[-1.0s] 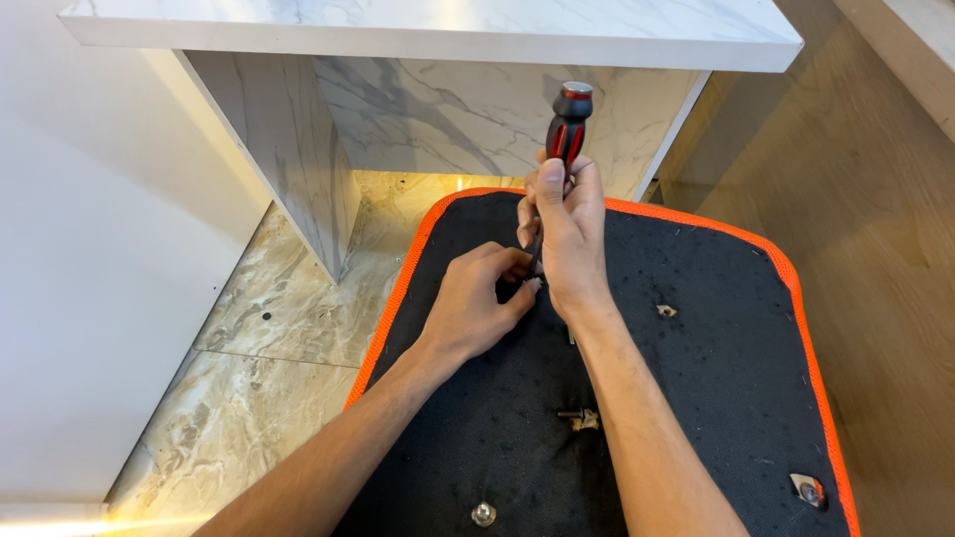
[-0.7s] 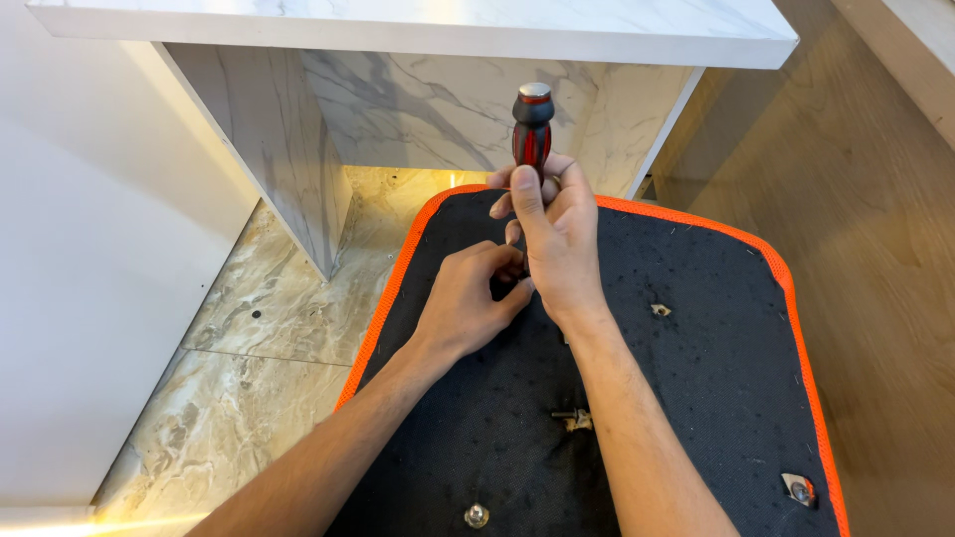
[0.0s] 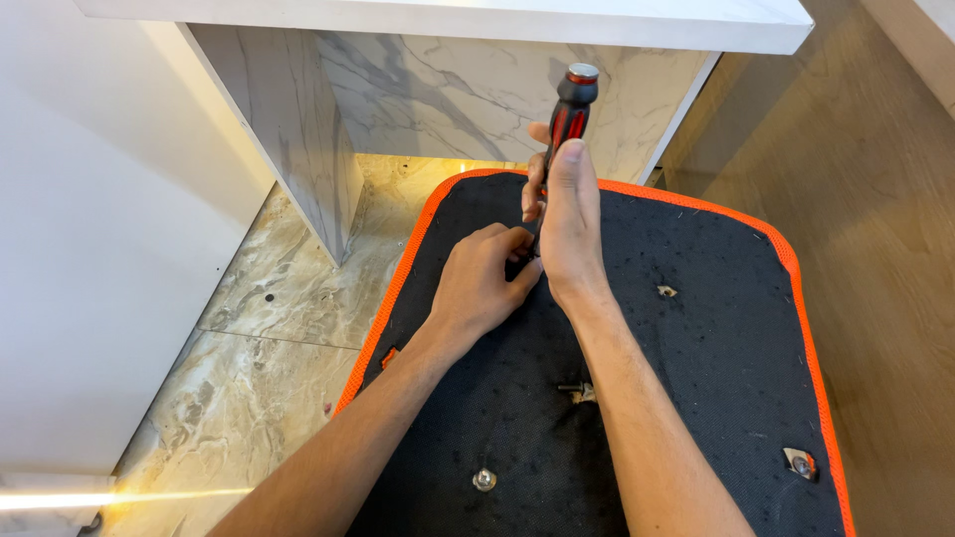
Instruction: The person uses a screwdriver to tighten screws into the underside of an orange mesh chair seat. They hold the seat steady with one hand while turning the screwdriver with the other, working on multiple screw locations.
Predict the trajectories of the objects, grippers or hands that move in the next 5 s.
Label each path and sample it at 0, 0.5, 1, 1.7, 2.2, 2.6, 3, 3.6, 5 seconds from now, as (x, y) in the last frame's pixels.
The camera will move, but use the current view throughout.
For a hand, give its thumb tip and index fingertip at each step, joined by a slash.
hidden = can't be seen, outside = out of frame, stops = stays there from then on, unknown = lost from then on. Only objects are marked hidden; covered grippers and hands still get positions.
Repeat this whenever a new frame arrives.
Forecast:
red and black screwdriver: (563, 146) (558, 146) (557, 148) (558, 144) (564, 143) (554, 142) (556, 145) (553, 148) (542, 143)
right hand: (570, 146)/(530, 137) (571, 150)/(532, 146) (553, 152)/(536, 139) (541, 144)/(556, 46) (540, 154)/(574, 63) (538, 154)/(560, 48) (536, 153)/(559, 50) (527, 154)/(563, 54) (523, 158)/(535, 47)

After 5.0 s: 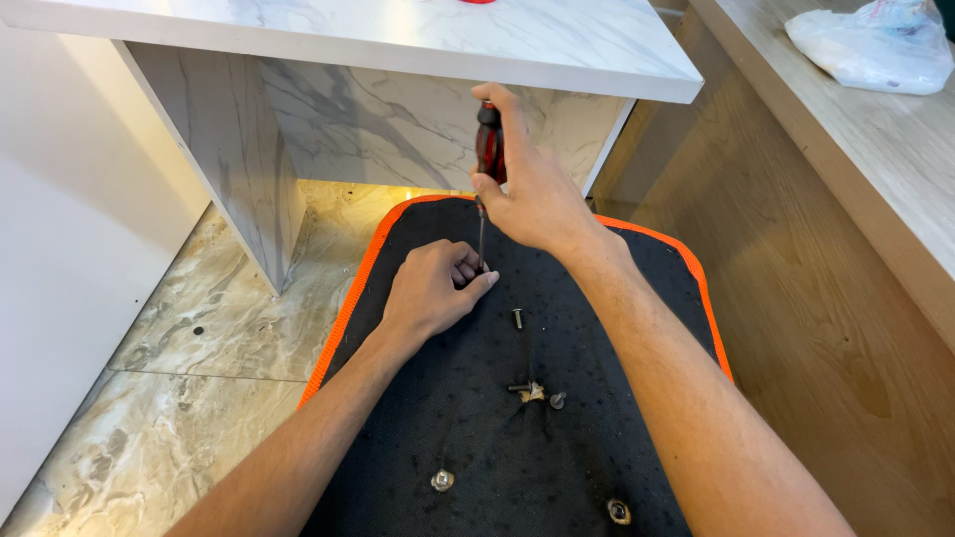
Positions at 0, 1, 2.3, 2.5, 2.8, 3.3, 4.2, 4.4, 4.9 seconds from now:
red and black screwdriver: (488, 167) (509, 167) (507, 175) (518, 176) (526, 177) (535, 176) (514, 174) (521, 175) (529, 183)
left hand: (494, 280)/(477, 274) (478, 282)/(484, 255) (513, 277)/(507, 265) (517, 278)/(509, 264) (512, 273)/(511, 258) (504, 272)/(507, 255) (506, 281)/(502, 268) stops
right hand: (472, 180)/(481, 87) (481, 174)/(517, 96) (488, 191)/(507, 105) (513, 203)/(518, 105) (508, 198)/(543, 107) (512, 189)/(558, 100) (494, 185)/(517, 98) (507, 193)/(522, 102) (509, 201)/(541, 110)

